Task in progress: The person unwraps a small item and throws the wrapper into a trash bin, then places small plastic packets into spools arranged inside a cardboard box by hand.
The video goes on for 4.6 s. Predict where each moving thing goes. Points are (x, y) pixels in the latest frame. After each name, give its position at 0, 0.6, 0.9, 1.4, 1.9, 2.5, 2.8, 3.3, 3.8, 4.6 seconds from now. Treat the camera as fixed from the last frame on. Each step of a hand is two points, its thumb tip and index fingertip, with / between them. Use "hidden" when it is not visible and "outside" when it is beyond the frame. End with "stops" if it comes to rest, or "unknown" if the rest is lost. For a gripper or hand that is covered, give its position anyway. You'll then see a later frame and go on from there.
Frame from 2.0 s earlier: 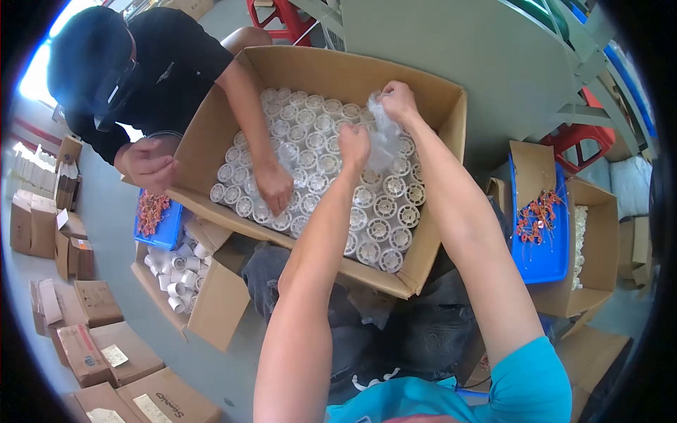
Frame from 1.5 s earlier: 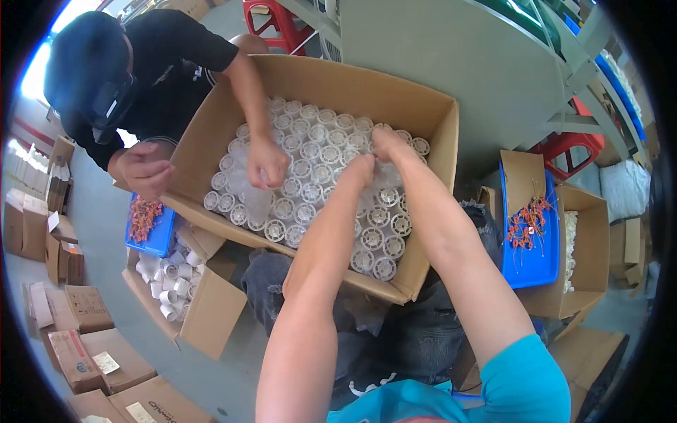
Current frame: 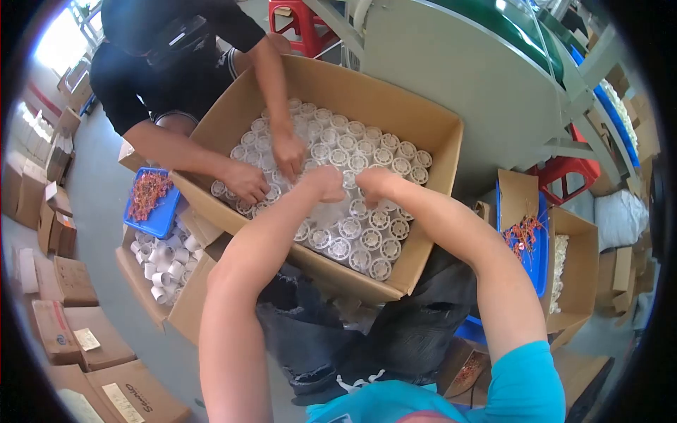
bunch of clear plastic bags: (381, 201) (380, 193) (396, 232) (397, 232) (397, 235) (394, 254) (392, 231) (395, 233) (384, 251) (375, 237)
bunch of clear plastic bags: (330, 209) (338, 224) (345, 223) (345, 233) (330, 236) (339, 241) (332, 249) (323, 252) (322, 242) (304, 241)
left hand: (333, 191)/(331, 188) (349, 214)/(352, 211) (355, 205)/(359, 202) (357, 223)/(356, 216) (342, 237)/(348, 224) (356, 232)/(357, 226) (341, 254)/(346, 246) (330, 252)/(337, 245) (334, 241)/(340, 239) (315, 245)/(320, 233)
right hand: (374, 205)/(368, 192) (361, 184)/(361, 177) (393, 235)/(388, 228) (386, 257)/(384, 254) (389, 257)/(386, 252) (379, 265)/(378, 263) (383, 267)/(376, 266) (382, 263)/(374, 259) (368, 260)/(363, 257) (354, 239)/(349, 235)

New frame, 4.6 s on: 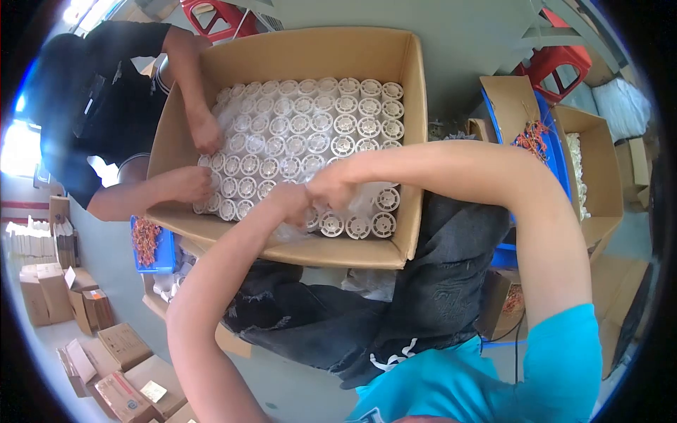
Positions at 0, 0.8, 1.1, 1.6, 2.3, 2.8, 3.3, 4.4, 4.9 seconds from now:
bunch of clear plastic bags: (362, 197) (332, 185) (309, 160) (321, 179) (321, 137) (328, 151) (337, 144) (339, 117) (335, 102)
bunch of clear plastic bags: (291, 226) (291, 219) (271, 195) (265, 222) (264, 223) (272, 206) (276, 211) (287, 187) (290, 185)
left hand: (304, 227)/(305, 212) (295, 206)/(295, 198) (263, 177)/(263, 174) (280, 219)/(277, 204) (279, 223)/(277, 215) (276, 183)/(278, 176) (290, 206)/(285, 190) (293, 182)/(288, 161) (297, 173)/(293, 160)
right hand: (339, 208)/(333, 204) (302, 187)/(294, 184) (287, 140)/(283, 136) (317, 172)/(307, 169) (312, 120)/(311, 113) (310, 144)/(306, 139) (326, 134)/(322, 129) (327, 103)/(324, 100) (317, 79)/(312, 74)

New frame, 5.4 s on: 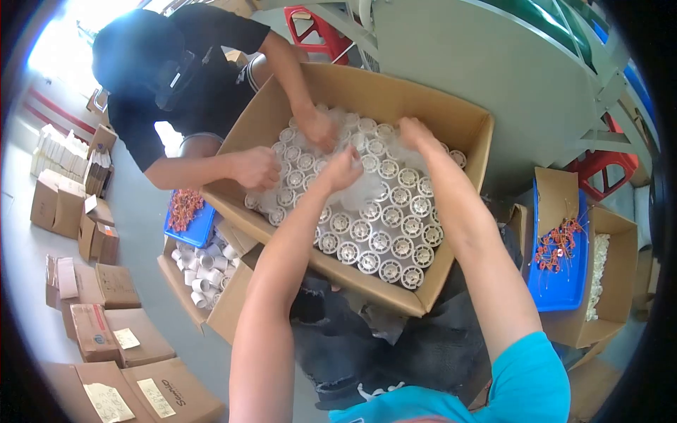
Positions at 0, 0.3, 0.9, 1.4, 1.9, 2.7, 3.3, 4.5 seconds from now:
bunch of clear plastic bags: (407, 153) (404, 153) (397, 135) (392, 160) (378, 151) (383, 147) (364, 137) (365, 140)
bunch of clear plastic bags: (359, 190) (355, 202) (367, 169) (361, 183) (353, 185) (345, 177) (346, 181) (361, 172)
left hand: (363, 168)/(355, 163) (369, 185)/(360, 179) (358, 136)/(350, 136) (370, 175)/(365, 163) (370, 167)/(363, 158) (349, 161)/(339, 151) (350, 162)/(345, 158) (357, 149)/(353, 147)
right hand: (405, 134)/(401, 130) (406, 137)/(405, 138) (402, 118)/(398, 110) (383, 149)/(380, 146) (379, 133)/(374, 127) (387, 133)/(385, 131) (369, 117)/(368, 114) (359, 122)/(354, 117)

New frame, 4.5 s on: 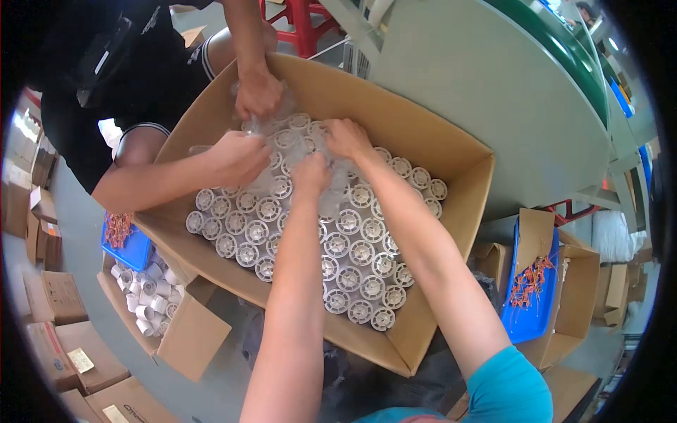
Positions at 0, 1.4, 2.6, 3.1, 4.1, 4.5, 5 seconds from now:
bunch of clear plastic bags: (336, 159) (373, 263) (474, 222) (405, 235) (416, 259) (466, 266) (396, 226)
small clear plastic wrapper: hidden hidden hidden hidden (370, 165) (177, 310) hidden
left hand: (326, 168)/(320, 164) (338, 196)/(340, 195) (408, 232)/(404, 223) (382, 223)/(389, 209) (364, 200)/(371, 196) (149, 326)/(188, 319) unknown
right hand: (332, 136)/(326, 128) (360, 222)/(344, 203) (495, 171)/(484, 173) (444, 205)/(427, 202) (400, 246)/(412, 268) (462, 232)/(476, 223) (370, 219)/(371, 209)

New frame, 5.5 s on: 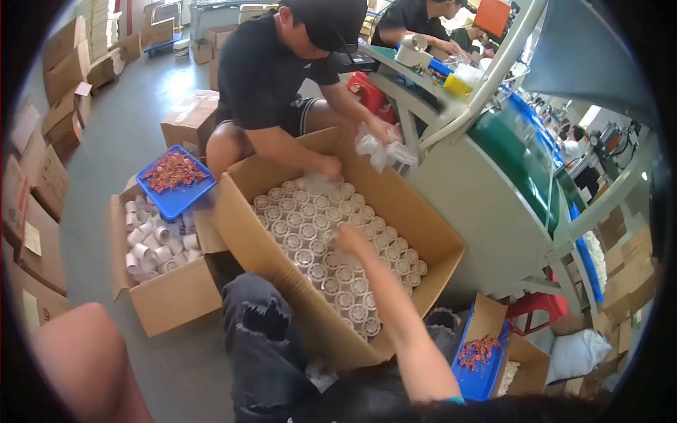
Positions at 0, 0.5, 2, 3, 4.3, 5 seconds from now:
bunch of clear plastic bags: (341, 249) (338, 252) (401, 239) (378, 230) (350, 217) (357, 200)
left hand: (67, 227)/(78, 223) (85, 262)/(93, 260) (365, 209)/(353, 209) (381, 261)/(377, 258) (356, 291)/(360, 286) (357, 290)/(360, 285)
right hand: (335, 244)/(339, 238) (335, 238)/(339, 234) (400, 214)/(398, 214) (391, 207)/(377, 215) (363, 194)/(358, 198) (387, 179)/(358, 181)

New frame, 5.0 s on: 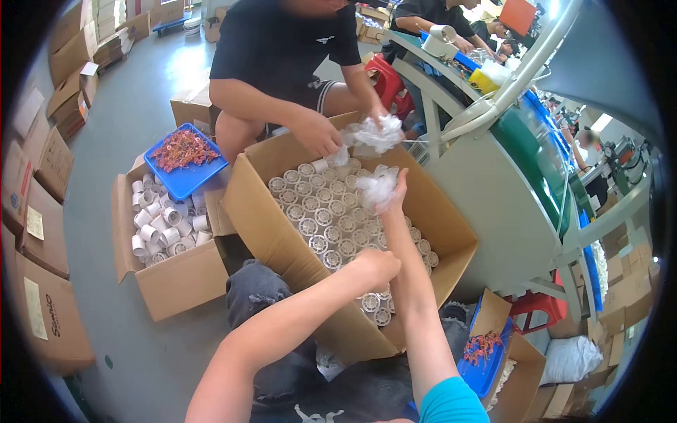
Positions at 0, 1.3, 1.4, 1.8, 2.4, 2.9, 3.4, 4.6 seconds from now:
bunch of clear plastic bags: (378, 188) (392, 188) (393, 187) (369, 193) (347, 218) (351, 222) (322, 231) (456, 254)
left hand: (377, 281)/(380, 276) (385, 215)/(386, 199) (386, 218)/(386, 203) (380, 234)/(380, 225) (368, 271)/(370, 268) (388, 295)/(394, 290) (404, 292)/(406, 285) (453, 247)/(441, 246)
right hand: (409, 169)/(381, 169) (373, 171)/(382, 157) (374, 170)/(382, 157) (371, 191)/(369, 181) (339, 195)/(339, 195) (355, 212)/(353, 211) (323, 247)/(321, 234) (431, 238)/(421, 244)

